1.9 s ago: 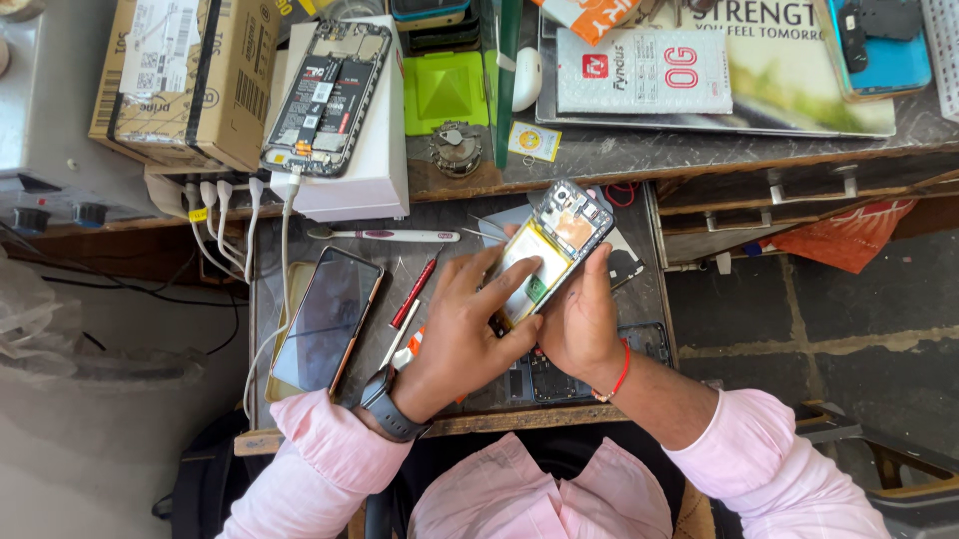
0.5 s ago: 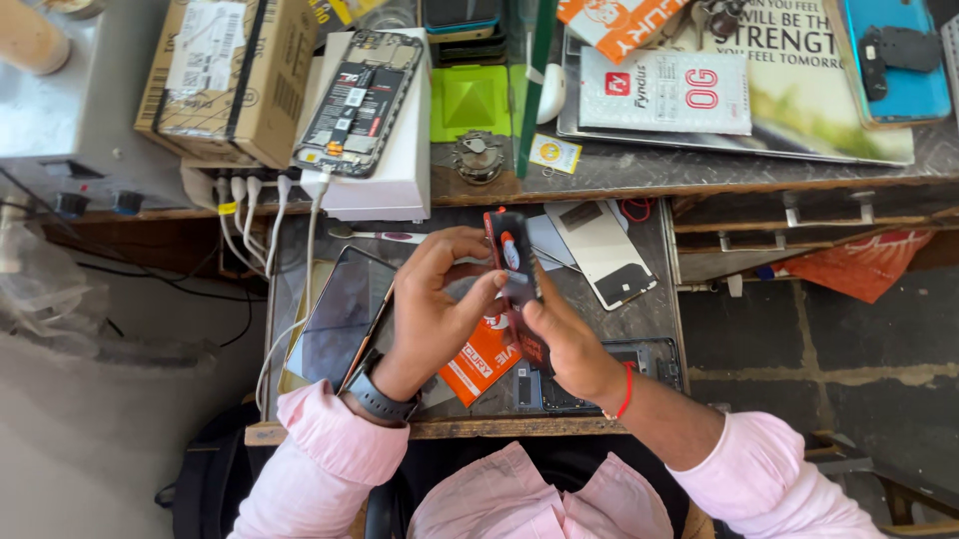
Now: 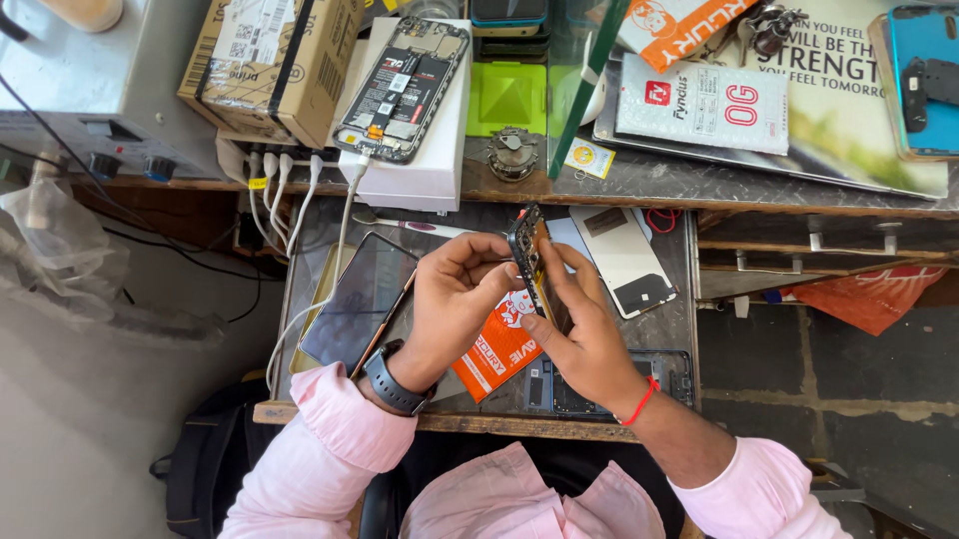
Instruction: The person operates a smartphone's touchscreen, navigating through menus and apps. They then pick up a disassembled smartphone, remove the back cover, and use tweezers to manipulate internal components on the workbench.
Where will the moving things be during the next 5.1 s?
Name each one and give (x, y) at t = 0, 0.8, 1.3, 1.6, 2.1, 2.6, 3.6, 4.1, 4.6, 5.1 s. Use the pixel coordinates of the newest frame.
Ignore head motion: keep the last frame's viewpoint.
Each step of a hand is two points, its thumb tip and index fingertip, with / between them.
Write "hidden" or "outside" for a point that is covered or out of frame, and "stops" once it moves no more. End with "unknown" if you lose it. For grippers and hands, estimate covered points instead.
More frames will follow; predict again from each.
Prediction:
left hand: (511, 266)/(511, 254) (506, 262)/(512, 264) (509, 264)/(506, 255) (521, 277)/(511, 217) (518, 273)/(507, 225) (508, 268)/(506, 264) (533, 288)/(508, 200) (533, 296)/(515, 206) (524, 287)/(508, 208) (527, 297)/(516, 214)
right hand: (523, 320)/(543, 243) (520, 322)/(547, 242) (519, 321)/(556, 235) (524, 328)/(548, 241) (531, 336)/(548, 243) (520, 331)/(561, 237) (529, 328)/(562, 236) (537, 330)/(561, 233) (561, 325)/(550, 234) (559, 327)/(548, 235)

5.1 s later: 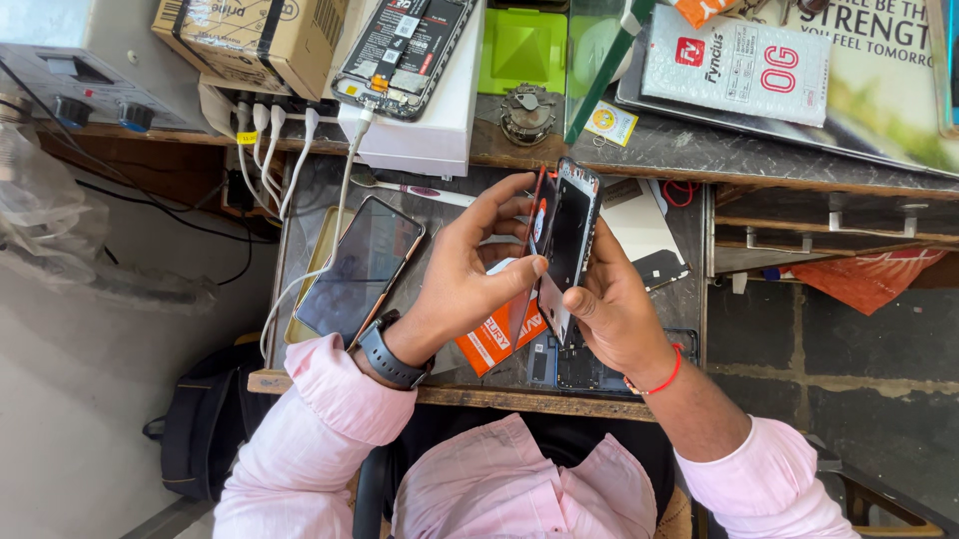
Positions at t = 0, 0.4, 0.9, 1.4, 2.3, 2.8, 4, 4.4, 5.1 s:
disassembled silver phone chassis: (568, 247) (615, 229) (736, 201) (756, 205) (702, 363) (789, 423) (803, 536) (797, 536) (795, 532)
phone screen with red and black printed film: (530, 255) (525, 255) (557, 282) (560, 279) (514, 296) stops
metal tweezers: hidden hidden (572, 222) (572, 222) (598, 261) (617, 291) (674, 497) (686, 493) (676, 499)
left hand: (538, 267)/(530, 176) (538, 273)/(535, 191) (551, 315)/(559, 250) (547, 308)/(554, 252) (576, 250)/(580, 248) (636, 346)/(642, 322) (661, 502)/(678, 481) (666, 505)/(687, 480) (674, 498)/(687, 473)
right hand: (573, 301)/(563, 201) (626, 272)/(616, 188) (762, 255)/(728, 168) (798, 259)/(756, 168) (772, 373)/(698, 311) (851, 481)/(791, 370) outside/(868, 520) outside/(859, 521) outside/(855, 518)

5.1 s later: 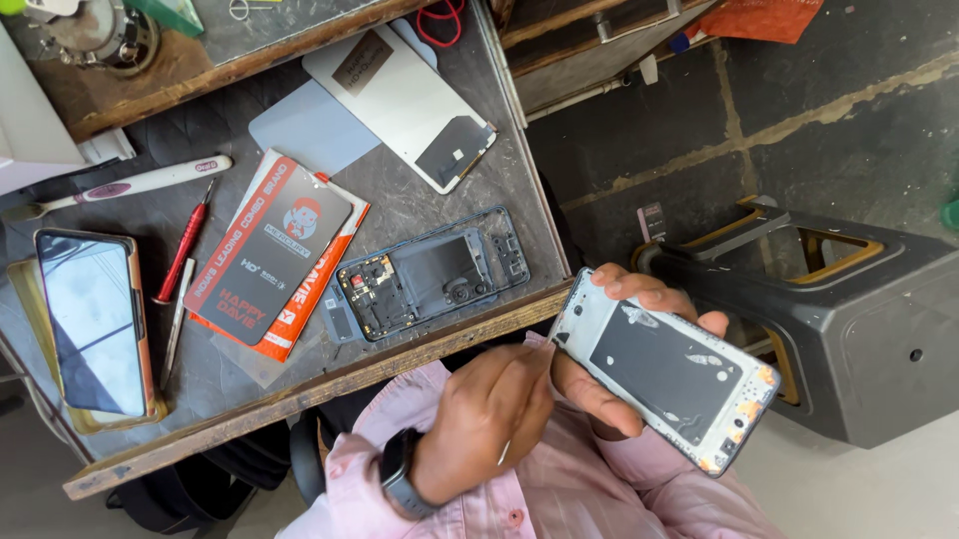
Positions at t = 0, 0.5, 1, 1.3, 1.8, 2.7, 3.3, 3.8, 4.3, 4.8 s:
disassembled silver phone chassis: (665, 370) (667, 374) (667, 371) (668, 372) (671, 370) (675, 368) (672, 368) (674, 344) (673, 358) (672, 361)
metal tweezers: (527, 397) (530, 404) (537, 367) (527, 374) (536, 347) (525, 368) (479, 400) (506, 397) stops
left hand: (544, 385)/(543, 357) (545, 391)/(547, 365) (553, 347)/(554, 330) (548, 352)/(553, 334) (549, 328)/(549, 319) (540, 352)/(546, 335) (515, 390)/(529, 379) (523, 398)/(526, 371) (516, 395)/(522, 368) (518, 390)/(525, 366)
right hand: (643, 437)/(727, 326) (651, 443)/(726, 325) (647, 443)/(725, 322) (649, 444)/(724, 326) (662, 441)/(733, 321) (677, 436)/(737, 316) (673, 435)/(729, 316) (690, 417)/(714, 281) (678, 431)/(715, 295) (675, 434)/(714, 298)

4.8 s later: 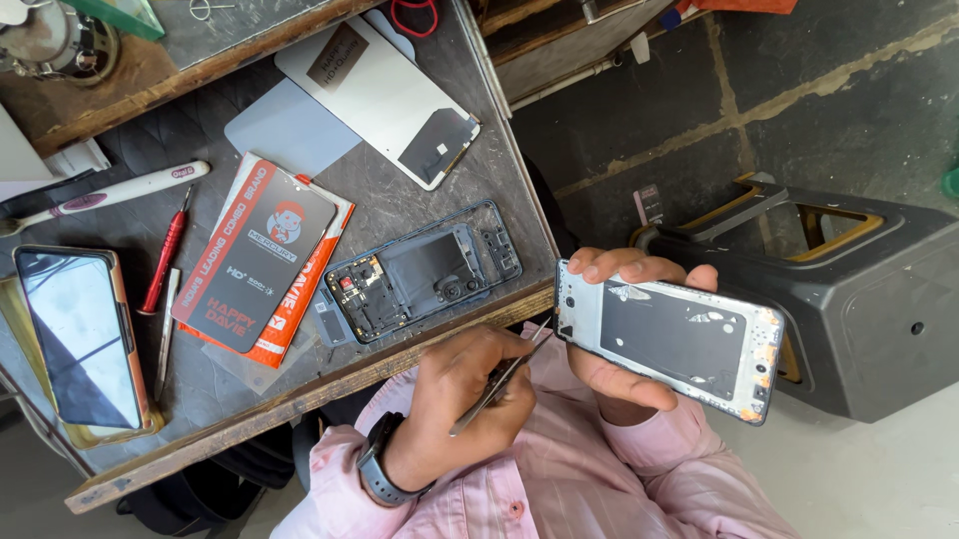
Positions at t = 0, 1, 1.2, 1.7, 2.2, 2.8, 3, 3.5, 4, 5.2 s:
disassembled silver phone chassis: (670, 340) (669, 354) (667, 357) (656, 371) (657, 372) (664, 360) (667, 353) (662, 353) (662, 357) (674, 349)
metal tweezers: (502, 379) (511, 385) (513, 385) (509, 390) (523, 391) (514, 400) (526, 373) (518, 386) (510, 391) (512, 344)
left hand: (515, 374)/(521, 350) (523, 371)/(526, 350) (525, 371)/(527, 349) (523, 370)/(523, 350) (545, 362)/(543, 348) (533, 374)/(536, 360) (541, 356)/(544, 341) (536, 368)/(540, 355) (532, 368)/(535, 355) (529, 329)/(538, 316)
right hand: (674, 413)/(712, 274) (658, 428)/(730, 307) (647, 430)/(727, 315) (623, 441)/(723, 348) (622, 438)/(725, 344) (645, 428)/(728, 320) (648, 425)/(728, 312) (649, 420)/(722, 308) (651, 426)/(722, 310) (672, 426)/(732, 295)

